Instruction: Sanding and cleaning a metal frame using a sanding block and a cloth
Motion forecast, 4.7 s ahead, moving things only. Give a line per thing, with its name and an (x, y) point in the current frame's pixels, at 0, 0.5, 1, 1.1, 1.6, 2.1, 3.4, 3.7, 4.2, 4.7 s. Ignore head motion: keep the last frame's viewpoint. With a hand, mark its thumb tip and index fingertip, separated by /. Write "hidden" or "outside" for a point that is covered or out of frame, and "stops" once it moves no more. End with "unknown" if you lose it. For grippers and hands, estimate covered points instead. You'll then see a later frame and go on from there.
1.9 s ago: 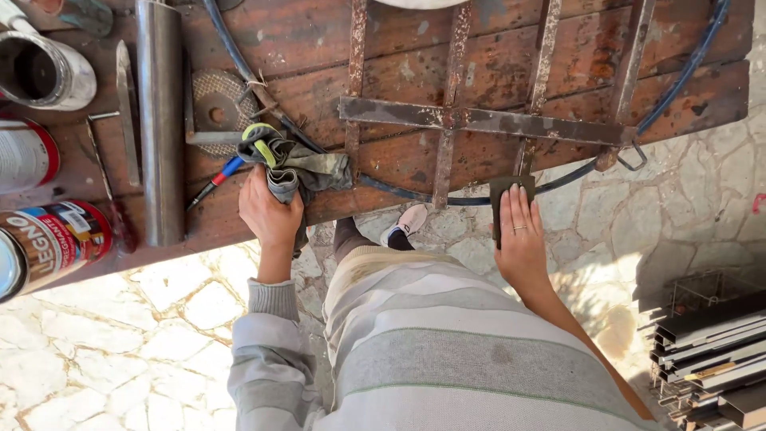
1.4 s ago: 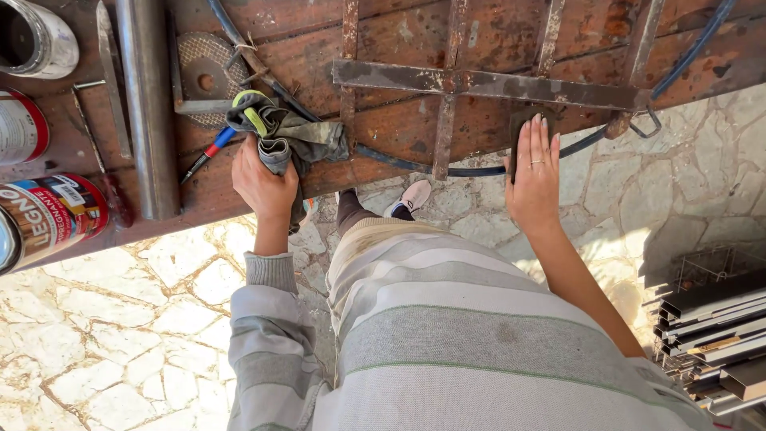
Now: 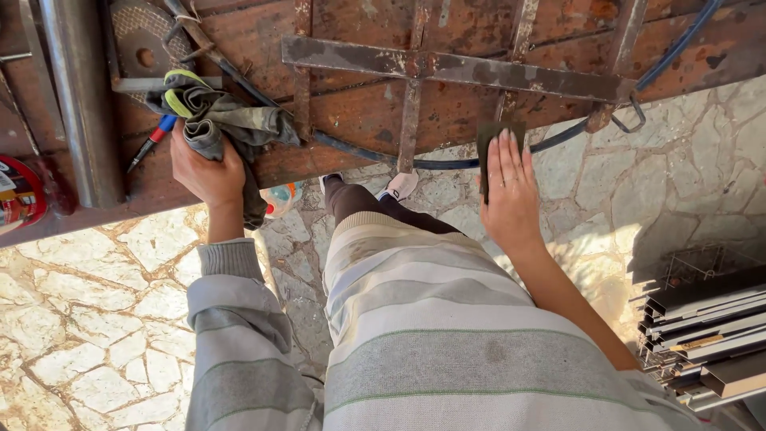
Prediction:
dark sandpaper sheet: (499, 150) (503, 136) (493, 164) (496, 147) (496, 149) (505, 131) (501, 140) (502, 138) (494, 160) (487, 163)
right hand: (477, 176)/(491, 142) (482, 160)/(496, 125) (476, 193)/(485, 159) (481, 172)/(489, 139) (480, 178)/(487, 143) (490, 157)/(498, 120) (491, 168)/(493, 135) (495, 167)/(497, 133) (486, 189)/(487, 154) (480, 192)/(479, 159)

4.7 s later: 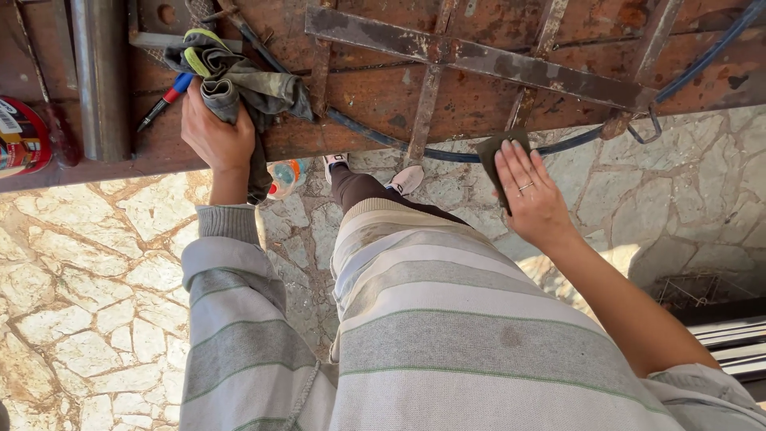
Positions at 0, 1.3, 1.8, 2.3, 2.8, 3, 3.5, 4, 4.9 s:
dark sandpaper sheet: (504, 160) (522, 123) (513, 142) (508, 145) (520, 126) (506, 156) (524, 137) (682, 212) (724, 206)
grey cloth with green trim: (242, 86) (243, 89) (245, 92) (244, 91) (244, 90) (245, 82) (333, 150) (533, 132) (526, 128)
left hand: (233, 97)/(201, 77) (240, 97)/(204, 76) (241, 102)/(207, 80) (238, 103)/(209, 83) (236, 106)/(206, 80) (236, 99)/(204, 72) (325, 198)/(299, 173) (518, 161)/(542, 118) (533, 144)/(553, 110)
right hand: (493, 189)/(497, 155) (494, 144)/(514, 110) (485, 160)/(506, 127) (480, 168)/(502, 135) (492, 143)/(516, 110) (482, 178)/(500, 146) (500, 164)/(516, 129) (691, 221)/(679, 189) (765, 217)/(738, 193)

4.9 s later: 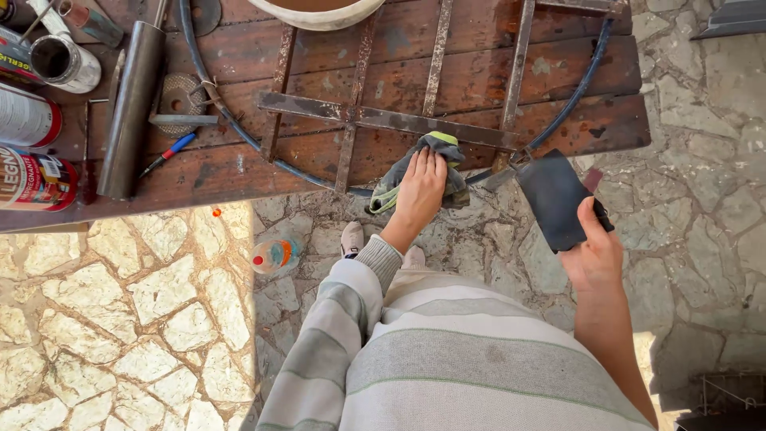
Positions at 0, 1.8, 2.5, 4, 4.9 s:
dark sandpaper sheet: (560, 199) hidden (329, 165) (328, 146) (319, 191)
grey cloth with green trim: (424, 168) (217, 160) (219, 159) stops
left hand: (434, 181)/(438, 152) (210, 183)/(194, 154) (208, 182)/(196, 153) (208, 176)/(191, 149) (211, 173)/(193, 148)
right hand: (589, 202)/(567, 188) outside (323, 189)/(319, 152) (315, 159)/(323, 132) (293, 214)/(316, 184)

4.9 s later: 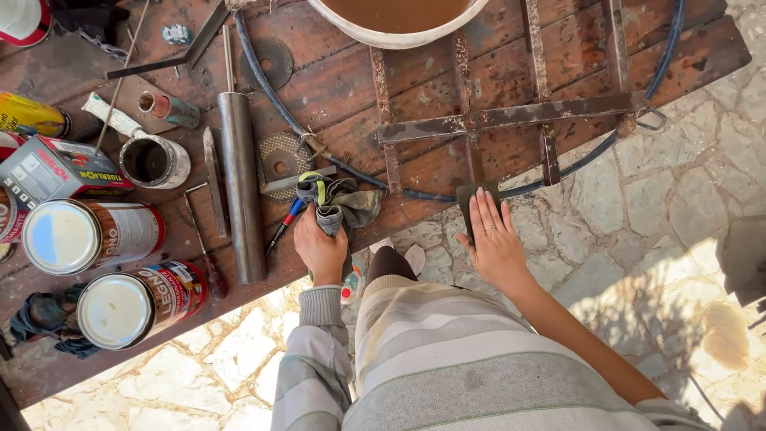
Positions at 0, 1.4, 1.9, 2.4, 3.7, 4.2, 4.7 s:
dark sandpaper sheet: (478, 206) (475, 176) (476, 184) (473, 162) (473, 157) (472, 188) (472, 168)
right hand: (454, 237)/(471, 200) (448, 208)/(468, 167) (450, 215)/(468, 178) (444, 191)/(465, 153) (444, 188)/(466, 152) (449, 216)/(468, 179) (448, 199)/(469, 163)

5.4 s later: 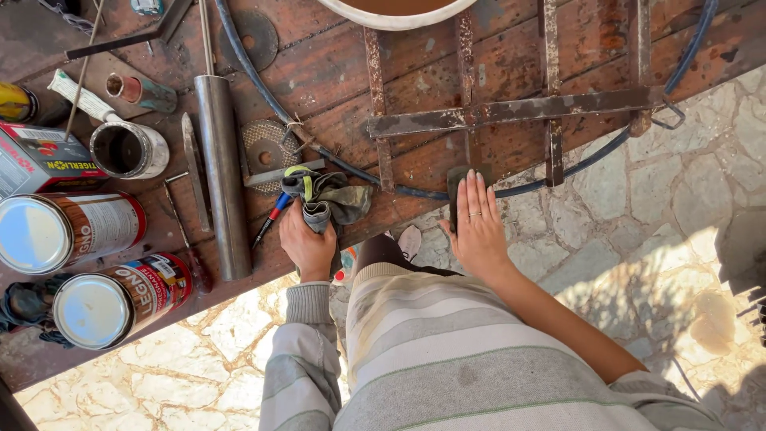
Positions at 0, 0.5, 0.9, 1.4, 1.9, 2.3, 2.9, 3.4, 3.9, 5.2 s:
dark sandpaper sheet: (467, 192) (473, 175) (464, 190) (471, 172) (463, 158) (475, 174) (469, 179) (469, 187) (470, 185) (470, 195)
right hand: (439, 222)/(461, 182) (444, 204)/(468, 165) (440, 217)/(460, 179) (445, 200)/(468, 163) (437, 189)/(459, 149) (451, 200)/(474, 162) (441, 207)/(465, 167) (443, 214)/(463, 175) (444, 211)/(465, 173) (443, 220)/(466, 183)

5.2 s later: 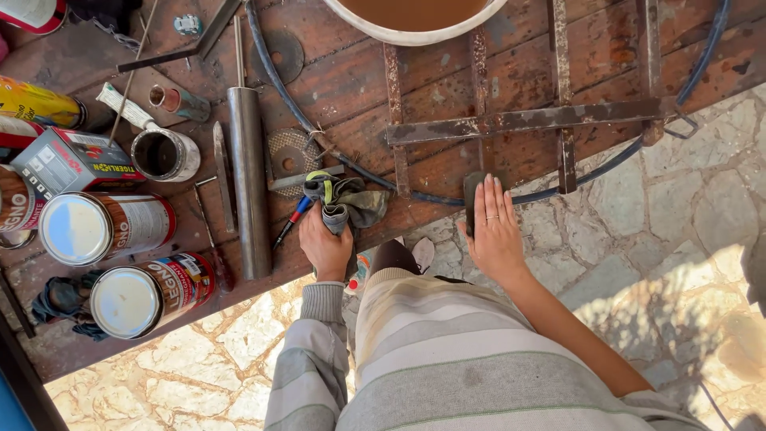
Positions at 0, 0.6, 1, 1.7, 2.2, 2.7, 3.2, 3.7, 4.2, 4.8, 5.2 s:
dark sandpaper sheet: (482, 198) (483, 201) (482, 184) (481, 166) (483, 197) (482, 181) (518, 202) (586, 194) (619, 186) (586, 65) outside
grey cloth with green trim: (343, 200) (340, 198) (342, 195) (342, 197) (343, 199) (342, 197) (341, 199) (447, 173) (498, 165) (504, 171) (495, 175)
left hand: (342, 222)/(320, 201) (340, 217)/(318, 197) (342, 215)/(320, 197) (340, 217)/(319, 198) (340, 218)/(320, 199) (342, 217)/(320, 199) (339, 220)/(318, 200) (431, 211)/(430, 175) (499, 199)/(507, 153) (501, 198)/(518, 164) (500, 205)/(512, 161)
right hand: (456, 222)/(478, 186) (455, 225)/(479, 189) (455, 207)/(479, 171) (451, 186)/(477, 151) (458, 220)/(480, 184) (453, 205)/(478, 169) (503, 211)/(513, 188) (643, 195)/(602, 179) (679, 189)/(646, 172) (648, 38)/(597, 31) outside

